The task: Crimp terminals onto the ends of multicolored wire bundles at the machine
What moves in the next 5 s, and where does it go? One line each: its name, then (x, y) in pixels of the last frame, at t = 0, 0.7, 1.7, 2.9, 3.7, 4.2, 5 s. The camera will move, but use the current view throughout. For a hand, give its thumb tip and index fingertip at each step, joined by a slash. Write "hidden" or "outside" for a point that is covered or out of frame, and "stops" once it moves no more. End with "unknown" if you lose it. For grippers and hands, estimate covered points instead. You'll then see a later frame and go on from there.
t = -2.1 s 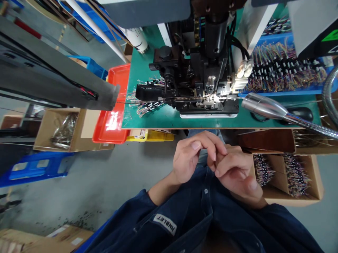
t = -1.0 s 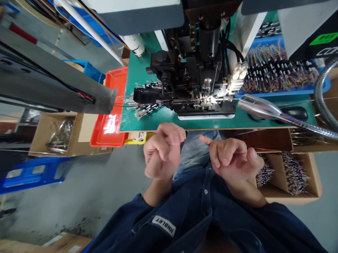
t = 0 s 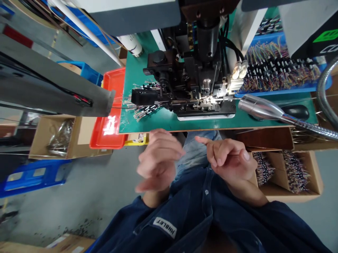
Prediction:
multicolored wire bundle with black sleeve: hidden hidden hidden (160, 132) (209, 148) (206, 149) (205, 146)
left hand: (127, 199)/(175, 163) (193, 141)/(197, 141) (189, 142)/(197, 140) (163, 130)/(162, 131) (206, 142)/(208, 141) (210, 140)/(205, 140) (209, 140)/(205, 142)
right hand: (245, 147)/(223, 169) (233, 173)/(214, 179) (232, 166)/(215, 175) (204, 145)/(209, 154) (213, 152)/(213, 163) (219, 129)/(213, 132) (208, 140)/(209, 141)

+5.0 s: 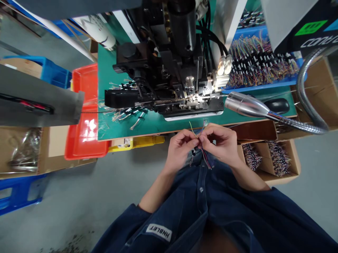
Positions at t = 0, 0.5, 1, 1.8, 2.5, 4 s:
multicolored wire bundle with black sleeve: (196, 147) (198, 144) (195, 144) (190, 137) (191, 128) (189, 125)
left hand: (199, 140)/(196, 141) (198, 140)/(193, 141) (195, 139)/(193, 141) (191, 126)/(188, 130) (189, 119)/(186, 122) (188, 116)/(185, 119)
right hand: (198, 140)/(199, 142) (194, 140)/(194, 139) (194, 140)/(192, 136) (193, 120)/(188, 113) (191, 106)/(185, 115) (192, 102)/(186, 114)

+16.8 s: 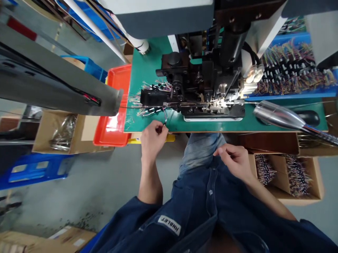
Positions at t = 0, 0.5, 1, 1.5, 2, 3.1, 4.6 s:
multicolored wire bundle with black sleeve: (164, 124) (193, 145) (209, 146) (210, 147) (217, 145) (214, 149) (213, 145)
left hand: (165, 127)/(164, 129) (199, 148)/(192, 153) (209, 137)/(208, 137) (209, 139)/(205, 140) (219, 144)/(213, 144) (217, 144)/(213, 146) (216, 140)/(212, 142)
right hand: (218, 150)/(215, 158) (193, 156)/(197, 161) (207, 158)/(206, 167) (211, 158)/(213, 160) (218, 141)/(220, 142) (219, 142)/(220, 145) (217, 139)/(215, 134)

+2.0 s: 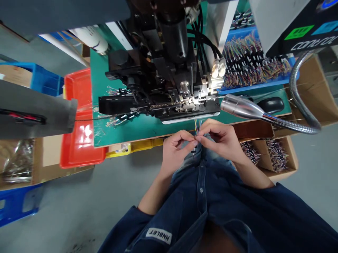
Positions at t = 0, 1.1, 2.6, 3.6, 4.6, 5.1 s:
multicolored wire bundle with black sleeve: (196, 144) (195, 148) (193, 144) (194, 146) (187, 136) (186, 132)
left hand: (199, 142)/(194, 143) (197, 142)/(194, 145) (195, 139)/(192, 142) (195, 143)/(193, 145) (191, 128)/(187, 129) (187, 123)/(185, 126)
right hand: (196, 140)/(198, 140) (198, 140)/(199, 143) (194, 138)/(192, 133) (195, 125)/(194, 130) (187, 125)/(182, 117) (187, 113)/(183, 118)

